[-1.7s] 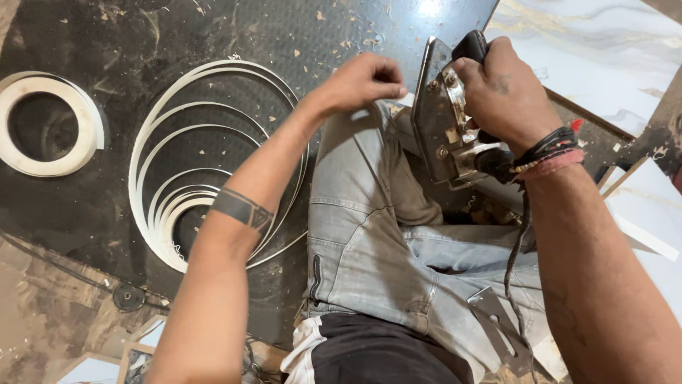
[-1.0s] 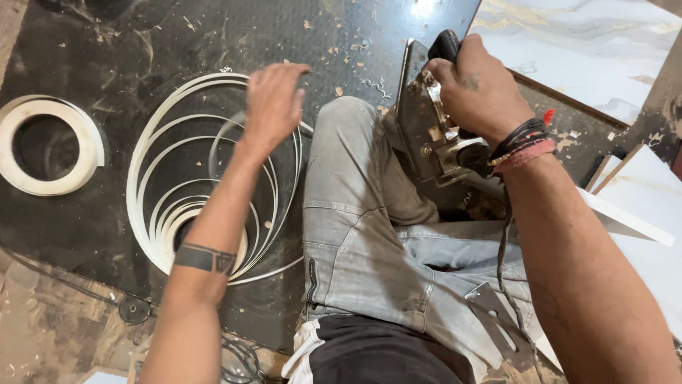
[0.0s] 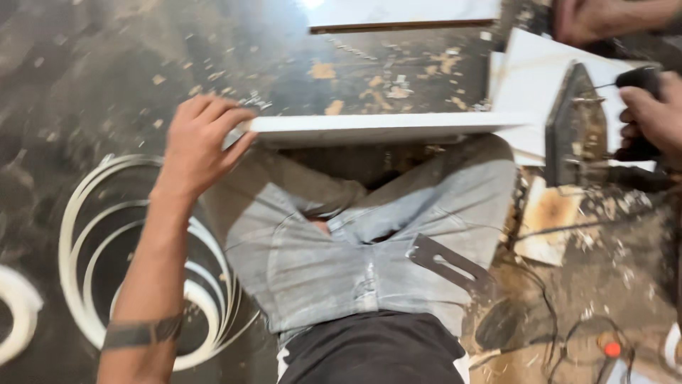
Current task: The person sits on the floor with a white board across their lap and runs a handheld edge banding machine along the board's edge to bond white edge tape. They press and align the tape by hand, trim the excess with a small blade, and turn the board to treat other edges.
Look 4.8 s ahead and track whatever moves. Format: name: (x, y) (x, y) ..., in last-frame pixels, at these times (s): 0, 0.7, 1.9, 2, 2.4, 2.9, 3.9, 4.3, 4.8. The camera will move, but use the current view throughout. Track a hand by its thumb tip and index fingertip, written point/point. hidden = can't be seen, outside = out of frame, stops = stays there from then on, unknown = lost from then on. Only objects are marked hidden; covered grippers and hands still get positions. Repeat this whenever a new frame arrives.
metal electric iron with black handle: (597, 128) (559, 219) (547, 213) stops
white marble-patterned board: (389, 127) (393, 129) (403, 124) (402, 122) (402, 123) (393, 125) (372, 128) (380, 128) (393, 125)
left hand: (253, 134)/(249, 117) (412, 136)/(419, 114) (332, 131)/(326, 112) (330, 130)/(324, 111) (332, 130)/(325, 111) (292, 131)/(285, 114) (259, 134)/(255, 120) (243, 123)/(256, 121) (239, 122)/(254, 119)
right hand: (605, 91)/(606, 91) (573, 189)/(590, 185) (393, 131)/(396, 110) (384, 124)/(387, 108) (386, 124)/(389, 111) (349, 123)/(354, 111) (478, 120)/(481, 112) (483, 85)/(477, 84) (357, 125)/(352, 68)

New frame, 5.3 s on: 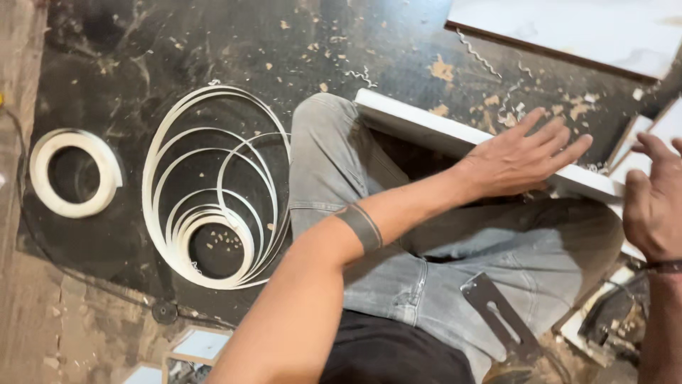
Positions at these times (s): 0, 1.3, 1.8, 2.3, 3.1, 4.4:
white marble-patterned board: (496, 149) (501, 162) (500, 151) (502, 154) (500, 160) (500, 159)
left hand: (549, 184)/(590, 129) (407, 86)/(396, 69) (647, 154)/(638, 97) (443, 87)/(418, 86) (602, 153)/(580, 103) (426, 82)/(417, 78)
right hand: (628, 166)/(642, 134) (677, 148)/(627, 152) (667, 140)/(637, 145) (514, 113)/(519, 103) outside/(638, 169) (669, 144)/(623, 150)

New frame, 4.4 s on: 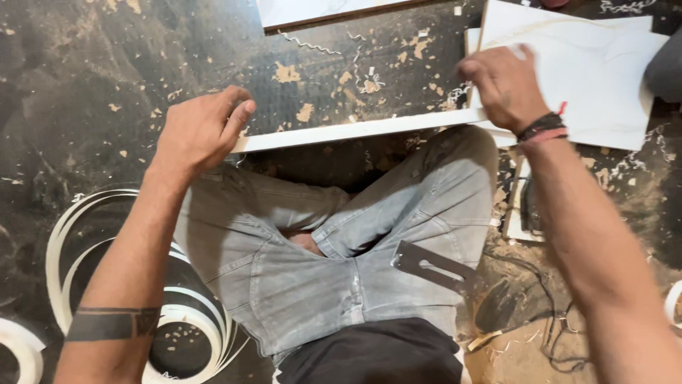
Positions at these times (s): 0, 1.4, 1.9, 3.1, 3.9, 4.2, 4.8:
white marble-patterned board: (357, 131) (361, 129) (368, 128) (350, 137) (357, 134) (364, 136) (368, 140)
dark slotted metal blade: (437, 269) (437, 269) hidden (401, 247) (361, 164) (343, 128) (295, 99)
left hand: (248, 102)/(243, 99) (254, 104)/(245, 107) (254, 103)/(244, 112) (411, 242)/(409, 232) (311, 118)/(368, 102) (326, 132)/(349, 118) (345, 124)/(358, 124)
right hand: (472, 51)/(451, 69) (575, 37)/(570, 33) (285, 123)/(281, 90) (512, 101)/(475, 103) (516, 100)/(476, 101) (518, 105)/(476, 108) (517, 109)/(479, 109)

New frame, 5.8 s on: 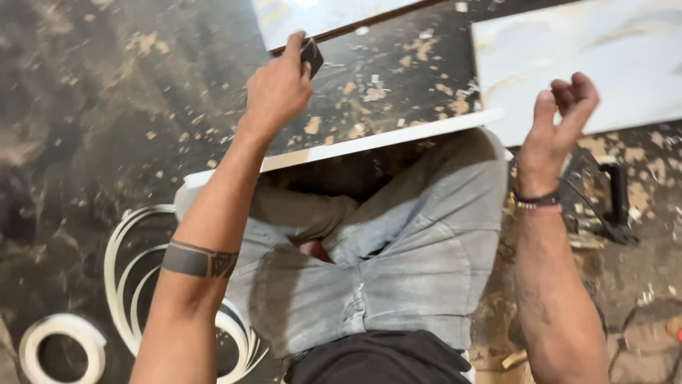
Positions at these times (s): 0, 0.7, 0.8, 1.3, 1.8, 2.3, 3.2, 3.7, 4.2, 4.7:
white marble-patterned board: (346, 147) (333, 147) (340, 143) (336, 145) (330, 146) (366, 137) (378, 156) (392, 162) (412, 153) (499, 103)
dark slotted metal blade: (307, 59) (343, 75) (349, 77) (381, 91) (237, 106) hidden hidden hidden hidden (423, 272)
left hand: (311, 60)/(308, 27) (217, 161)/(180, 135) (230, 175)/(190, 147) (237, 171)/(203, 152) (247, 169)/(182, 144) (257, 183)/(244, 152) (282, 229)/(245, 183) (288, 225)/(273, 195) (334, 218)/(306, 178) (485, 134)/(460, 101)
right hand: (542, 89)/(573, 69) (428, 97)/(408, 83) (434, 112)/(408, 100) (344, 135)/(338, 125) (204, 149)/(208, 146) (417, 212)/(422, 205) (398, 218)/(390, 195) (437, 245)/(427, 216) (468, 229)/(451, 199) (546, 167)/(531, 143)

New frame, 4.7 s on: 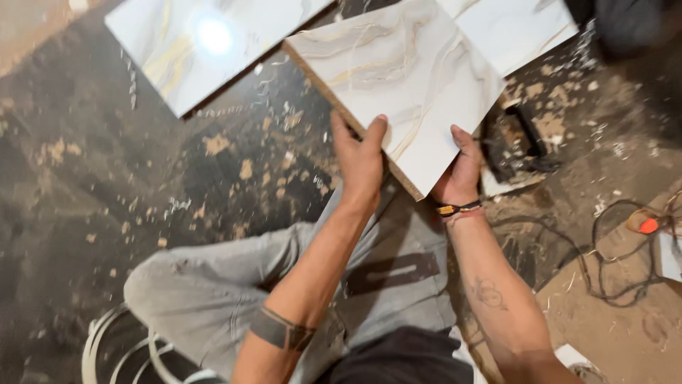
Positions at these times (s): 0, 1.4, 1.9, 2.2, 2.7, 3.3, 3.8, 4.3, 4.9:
white marble-patterned board: (400, 85) (454, 29) stops
white marble-patterned board: (213, 37) (213, 37) (217, 11) (220, 55) (235, 120) (224, 73) (251, 184) (251, 161) (239, 181)
loose coil of white edge tape: (133, 352) (133, 352) (133, 352) (133, 352) (133, 352) (133, 352) (133, 352) outside outside
left hand: (383, 119)/(354, 97) (358, 180)/(355, 134) (181, 92)/(136, 84) (176, 131)/(161, 141) (155, 137)/(139, 150) (225, 83)/(204, 57) (243, 185)/(252, 171) (132, 336)/(114, 327) (44, 312)/(38, 295)
right hand: (452, 127)/(435, 110) (319, 61)/(318, 52) (298, 16)/outside (319, 56)/(339, 35) (303, 58)/(317, 35) (225, 227)/(216, 206) (358, 134)/(340, 116) (327, 123)/(317, 105) (310, 132)/(304, 109)

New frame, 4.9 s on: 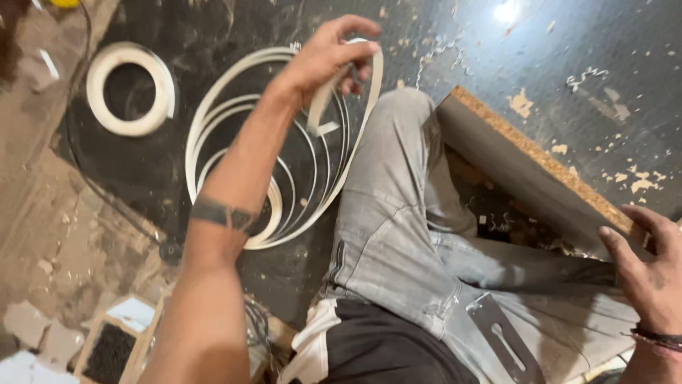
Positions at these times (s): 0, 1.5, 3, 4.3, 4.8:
white marble-patterned board: (543, 181) (541, 196) (552, 197) (527, 175) (542, 184)
loose coil of white edge tape: (282, 149) (304, 159) (320, 153) (282, 157) (281, 155)
left hand: (374, 48)/(380, 32) (662, 282)/outside (659, 271)/(668, 265) (605, 222)/(603, 215) (606, 225)/(614, 211)
right hand: (603, 229)/(632, 217) (661, 283)/(679, 263) outside outside outside

